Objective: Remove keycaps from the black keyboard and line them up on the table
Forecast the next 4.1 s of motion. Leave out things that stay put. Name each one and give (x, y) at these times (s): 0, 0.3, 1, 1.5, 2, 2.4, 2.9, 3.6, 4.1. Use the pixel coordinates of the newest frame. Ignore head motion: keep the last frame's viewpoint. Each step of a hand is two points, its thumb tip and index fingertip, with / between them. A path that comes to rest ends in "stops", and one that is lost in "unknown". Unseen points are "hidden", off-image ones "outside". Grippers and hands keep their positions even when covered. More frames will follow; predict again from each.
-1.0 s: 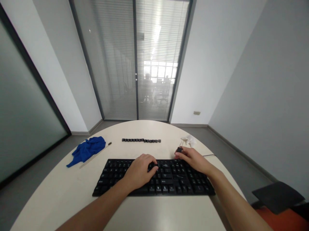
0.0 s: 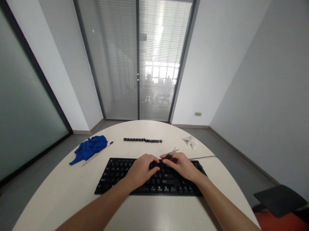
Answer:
wire keycap puller with black grip: (169, 156) (170, 156) (168, 154) (170, 164) (178, 151) (174, 146) (169, 142) (168, 142) (178, 135)
black keycap: hidden hidden hidden (159, 162) (170, 149) (168, 146) (164, 141) stops
right hand: (163, 161)/(160, 160) (164, 160)/(160, 162) (163, 156)/(160, 155) (162, 165)/(157, 161) (172, 150)/(169, 148) (171, 146)/(169, 146) (166, 143)/(165, 141) (166, 143)/(165, 140) (174, 137)/(175, 134)

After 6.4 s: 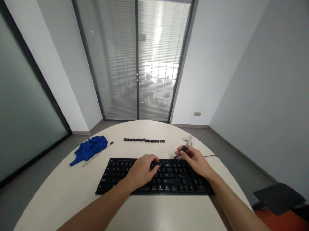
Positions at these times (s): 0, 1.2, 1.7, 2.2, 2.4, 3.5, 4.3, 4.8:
wire keycap puller with black grip: (184, 150) (170, 160) (170, 158) (169, 159) (170, 160) (169, 159) (169, 156) (173, 167)
left hand: (157, 166)/(159, 163) (160, 169)/(161, 165) stops
right hand: (180, 151)/(178, 149) (166, 163)/(160, 162) (166, 162)/(160, 161) (165, 163)/(160, 163) (165, 163)/(159, 162) (165, 162)/(160, 160) (165, 159)/(161, 154) (164, 169)/(159, 162)

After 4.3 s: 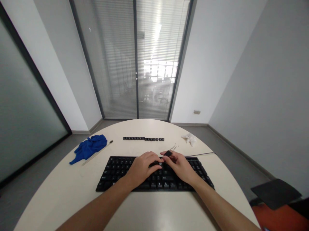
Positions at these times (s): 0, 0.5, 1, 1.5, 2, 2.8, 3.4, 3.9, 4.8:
black keyboard: (156, 173) (156, 173) (156, 173) (156, 173) (156, 173) (156, 173) (156, 173) (155, 174) (170, 176)
wire keycap puller with black grip: (168, 153) (172, 164) (179, 153) (177, 149) (172, 140) (171, 140) (182, 136) (167, 158) (174, 155)
black keycap: hidden (160, 162) (169, 150) (170, 149) (167, 140) stops
left hand: (162, 167)/(162, 164) (160, 166)/(156, 160) (160, 168)/(160, 160) (158, 167)/(160, 160) (158, 167)/(160, 160) (159, 167)/(160, 160) (159, 167)/(159, 161) (157, 165)/(157, 167) (129, 163)/(133, 155)
right hand: (164, 156)/(160, 152) (163, 166)/(158, 160) (172, 151)/(169, 148) (174, 151)/(171, 148) (171, 141)/(169, 139) (168, 140)/(167, 137) (176, 132)/(176, 131) (161, 154)/(157, 151) (169, 154)/(167, 148)

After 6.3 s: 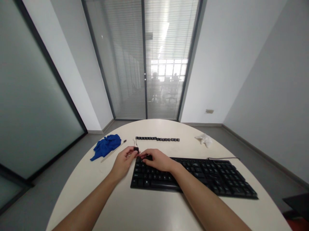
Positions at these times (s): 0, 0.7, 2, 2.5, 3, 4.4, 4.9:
wire keycap puller with black grip: (136, 150) (141, 152) (142, 154) (132, 146) (129, 147) (128, 147) (133, 147)
black keycap: hidden hidden (147, 156) (147, 154) (149, 151) (136, 139) (136, 140)
left hand: (138, 151)/(138, 151) (143, 154)/(144, 155) (144, 155)/(143, 156) (136, 147)/(132, 150) (133, 148)/(132, 150) (132, 147)/(131, 148) (136, 148)/(135, 149)
right hand: (144, 161)/(138, 157) (149, 159)/(144, 158) (146, 161)/(146, 156) (147, 159)/(146, 153) (150, 154)/(148, 151) (136, 141)/(137, 140) (142, 144)/(142, 145)

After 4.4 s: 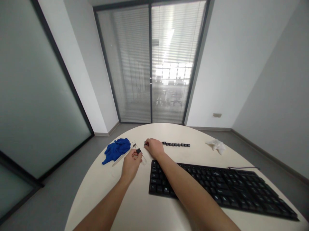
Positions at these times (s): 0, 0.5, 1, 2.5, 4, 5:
wire keycap puller with black grip: (139, 151) (144, 152) (152, 157) (159, 163) (148, 156) (140, 152)
black keycap: hidden hidden hidden hidden (162, 161) (155, 152)
left hand: (143, 152)/(141, 153) (148, 154)/(146, 154) (155, 159)/(155, 160) (161, 165)/(162, 166) (152, 156)/(150, 158) (144, 152)/(143, 154)
right hand: (146, 146)/(146, 144) (152, 149)/(152, 150) (166, 168)/(164, 167) (165, 168)/(165, 166) (167, 166)/(161, 162) (156, 152)/(154, 152)

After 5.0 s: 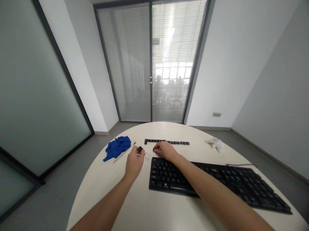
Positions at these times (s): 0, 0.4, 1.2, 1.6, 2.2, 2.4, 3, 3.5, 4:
wire keycap puller with black grip: (141, 150) (140, 150) (141, 150) (146, 150) (157, 158) (161, 160) (161, 161) (157, 156) (156, 157)
black keycap: (154, 150) (150, 145) stops
left hand: (144, 150)/(143, 151) (144, 150)/(143, 152) (145, 150)/(144, 152) (149, 151)/(149, 152) (159, 159)/(160, 161) (162, 162)/(164, 163) (162, 162)/(161, 167) (160, 157)/(158, 160) (160, 158)/(160, 158)
right hand: (155, 150)/(154, 149) (151, 144)/(151, 144) (149, 143)/(150, 144) (155, 148)/(154, 143) (168, 162)/(163, 159) (169, 162)/(163, 158) (167, 163)/(161, 159) (167, 163)/(161, 162) (165, 165)/(164, 163)

